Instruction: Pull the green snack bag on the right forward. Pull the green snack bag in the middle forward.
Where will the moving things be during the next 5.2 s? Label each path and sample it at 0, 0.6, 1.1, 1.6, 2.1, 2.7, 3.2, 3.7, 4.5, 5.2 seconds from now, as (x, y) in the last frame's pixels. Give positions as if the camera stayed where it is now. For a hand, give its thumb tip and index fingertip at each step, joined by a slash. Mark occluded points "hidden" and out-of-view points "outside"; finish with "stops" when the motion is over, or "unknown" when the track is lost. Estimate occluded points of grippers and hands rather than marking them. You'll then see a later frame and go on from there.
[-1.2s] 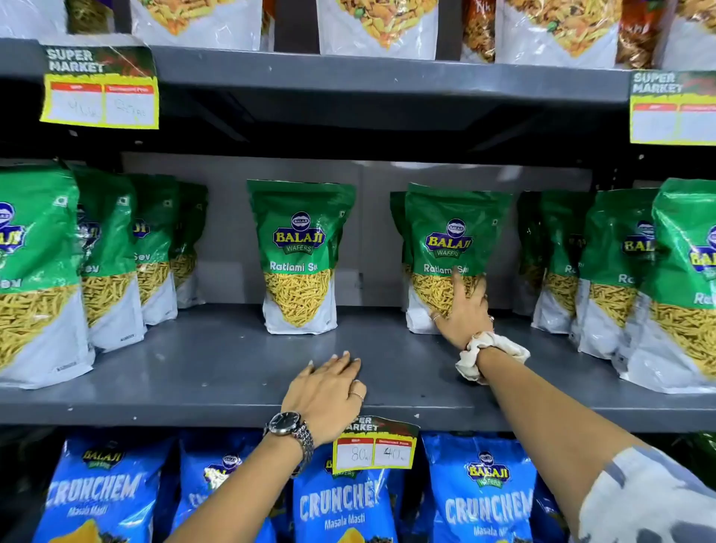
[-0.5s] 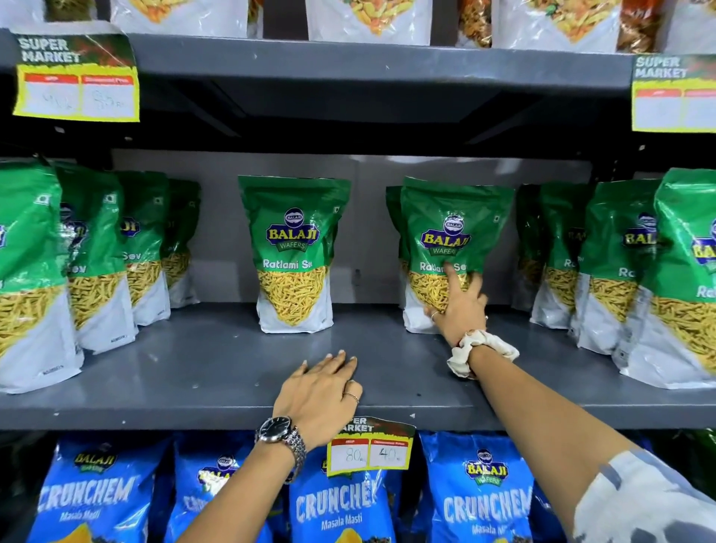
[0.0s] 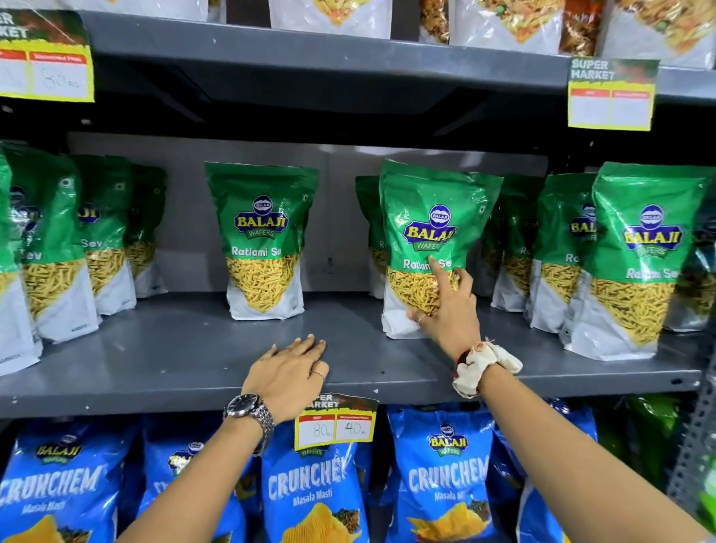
green Balaji Ratlami Sev bag: (431, 250) (458, 258) stops
green Balaji Ratlami Sev bag: (263, 241) (263, 241) (263, 241) (263, 241) (263, 241) (258, 240) (261, 241) (240, 250) (208, 265) (204, 261)
left hand: (323, 358)/(326, 335) (321, 358)/(326, 335) (321, 358)/(326, 336) (319, 359)/(324, 340) (194, 347)/(203, 328) (112, 361)/(155, 340) (121, 368)/(157, 340) (122, 368)/(158, 344) (129, 366)/(156, 341) (131, 363)/(157, 339)
right hand: (412, 311)/(431, 258) (437, 330)/(462, 268) (437, 330)/(465, 268) (431, 323)/(470, 274) (330, 309)/(345, 265) (231, 286)/(267, 243) (233, 288)/(270, 244) (211, 315)/(243, 247) (167, 346)/(206, 260) (162, 354)/(201, 296)

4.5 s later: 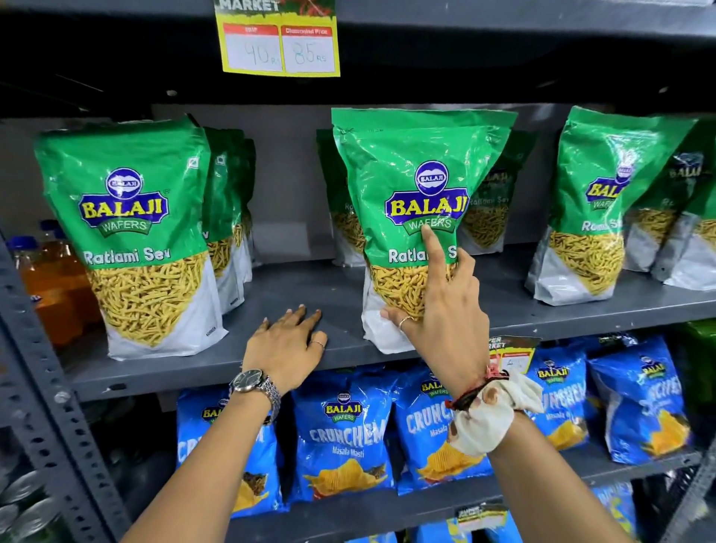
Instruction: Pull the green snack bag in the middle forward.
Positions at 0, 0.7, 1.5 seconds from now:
green Balaji Ratlami Sev bag: (420, 231) (414, 227) (394, 223)
right hand: (383, 306)/(429, 225) (381, 314)/(418, 259) (360, 308)/(390, 258)

